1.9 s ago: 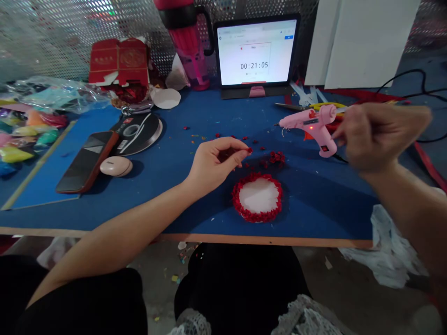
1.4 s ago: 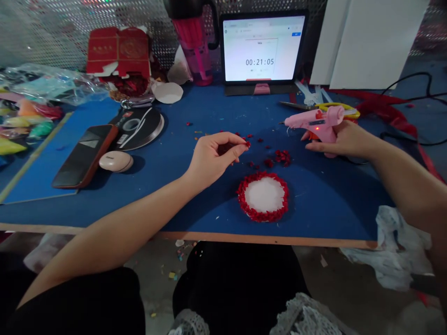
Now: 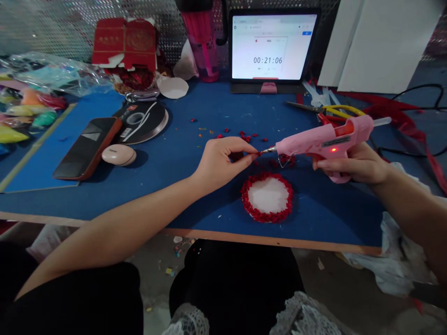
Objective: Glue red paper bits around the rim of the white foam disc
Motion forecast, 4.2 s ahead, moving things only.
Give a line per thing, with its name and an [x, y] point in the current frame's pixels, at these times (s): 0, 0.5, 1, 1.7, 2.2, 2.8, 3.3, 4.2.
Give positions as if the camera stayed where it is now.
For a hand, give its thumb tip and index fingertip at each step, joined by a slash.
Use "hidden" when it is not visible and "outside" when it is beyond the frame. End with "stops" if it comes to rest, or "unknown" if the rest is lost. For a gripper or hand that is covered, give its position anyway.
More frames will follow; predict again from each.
pink hot glue gun: [330, 141] [330, 141] [331, 141] [319, 124] stops
small red paper bit: [258, 154] [258, 153] [258, 151] [267, 158] [273, 162] [272, 166] [272, 171] [271, 171]
left hand: [254, 156]/[259, 156] [254, 155]/[259, 157] [254, 154]/[258, 156] [250, 161]/[257, 162] [262, 178]/[262, 178] [264, 173]/[262, 174] [270, 171]/[269, 173] [266, 169]/[270, 172]
right hand: [320, 165]/[324, 169] [319, 165]/[323, 167] [319, 164]/[325, 168] [312, 136]/[323, 139] [285, 165]/[282, 164] [282, 170]/[278, 172] [281, 168]/[277, 172] [278, 173]/[275, 174]

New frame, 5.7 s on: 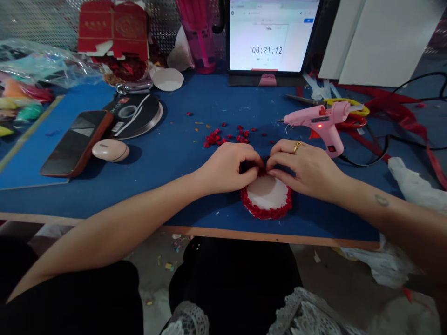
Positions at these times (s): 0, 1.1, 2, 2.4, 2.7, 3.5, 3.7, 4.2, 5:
left hand: [255, 169]/[264, 172] [254, 170]/[264, 173] [254, 170]/[265, 174] [255, 170]/[265, 173] [254, 170]/[265, 174] [254, 170]/[265, 174] [255, 170]/[265, 173] [254, 168]/[265, 171] [249, 173]/[266, 157]
right hand: [271, 168]/[269, 169] [271, 169]/[270, 170] [272, 169]/[269, 170] [271, 170]/[269, 170] [272, 170]/[269, 171] [271, 170]/[270, 172] [271, 171]/[270, 172] [274, 166]/[273, 166] [292, 148]/[291, 149]

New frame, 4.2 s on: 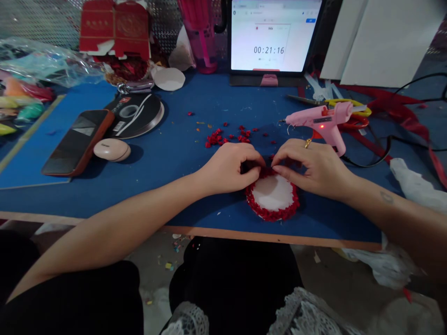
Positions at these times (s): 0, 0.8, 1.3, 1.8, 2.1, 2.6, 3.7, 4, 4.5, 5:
white foam disc with red rim: [272, 194] [267, 191] [257, 193] stops
left hand: [256, 168]/[266, 171] [251, 173]/[268, 157] [245, 172]/[265, 161] [244, 173]/[263, 155] [243, 173]/[263, 156] [247, 171]/[263, 156] [231, 116]/[229, 119] [233, 120]/[234, 121] [276, 160]/[272, 149] [252, 141]/[251, 141]
right hand: [276, 166]/[275, 167] [294, 149]/[293, 149] [273, 165]/[263, 154] [290, 154]/[290, 160] [309, 141]/[315, 151] [310, 154]/[316, 157] [281, 157]/[279, 157] [286, 150]/[285, 153] [279, 148]/[281, 150] [283, 146]/[285, 148]

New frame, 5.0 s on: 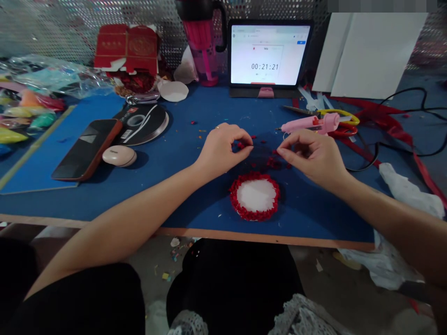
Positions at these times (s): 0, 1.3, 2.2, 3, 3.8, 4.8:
white foam disc with red rim: [256, 195] [256, 195] [256, 195] [270, 195] [261, 200] [271, 190]
left hand: [250, 147]/[250, 148] [223, 99]/[216, 111] [253, 135]/[250, 136] [263, 185]/[270, 158] [252, 190]/[256, 163] [300, 176]/[296, 181]
right hand: [278, 151]/[281, 153] [277, 156]/[275, 155] [269, 157]/[255, 161] [278, 154]/[266, 155] [315, 121]/[308, 115] [313, 122]/[304, 118]

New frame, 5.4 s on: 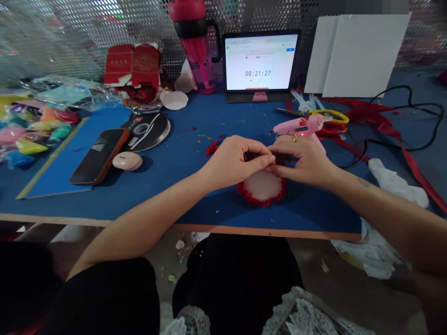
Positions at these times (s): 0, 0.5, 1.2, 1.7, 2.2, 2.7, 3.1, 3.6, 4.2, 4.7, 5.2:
white foam disc with red rim: [262, 186] [262, 186] [265, 183] [235, 169] [193, 167] [202, 175] stops
left hand: [273, 159]/[273, 166] [273, 157]/[275, 162] [261, 181]/[264, 157] [235, 165]/[233, 148] [193, 162]/[186, 145] [223, 165]/[222, 152] [302, 168]/[299, 153] [275, 161]/[275, 158] [260, 166]/[261, 165] [268, 167]/[262, 167] [273, 158]/[257, 158]
right hand: [263, 171]/[261, 162] [261, 170]/[268, 172] [267, 159]/[267, 163] [275, 159]/[276, 163] [282, 150]/[284, 156] [300, 139]/[300, 155] [314, 145]/[311, 158] [301, 139]/[298, 150] [270, 167]/[270, 171] [289, 146]/[291, 162] [279, 150]/[279, 157]

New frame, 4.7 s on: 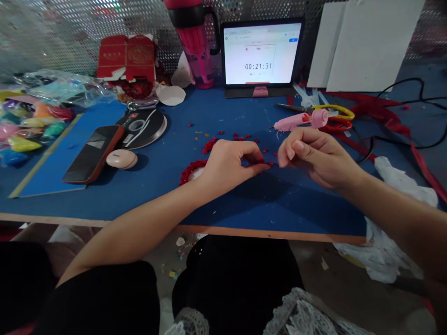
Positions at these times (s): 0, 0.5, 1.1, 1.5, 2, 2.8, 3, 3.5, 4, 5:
left hand: [268, 166]/[262, 166] [273, 157]/[257, 156] [254, 166]/[254, 160] [269, 179]/[261, 163] [276, 169]/[272, 169] [248, 150]/[248, 146] [258, 169]/[261, 166] [260, 163]/[261, 167] [269, 158]/[268, 158] [282, 174]/[272, 160]
right hand: [291, 144]/[293, 161] [280, 147]/[280, 156] [277, 162]/[278, 160] [273, 161]/[279, 166] [276, 150]/[284, 156] [286, 134]/[299, 145] [281, 140]/[294, 149] [270, 155]/[272, 155] [262, 172]/[266, 173] [279, 146]/[287, 160]

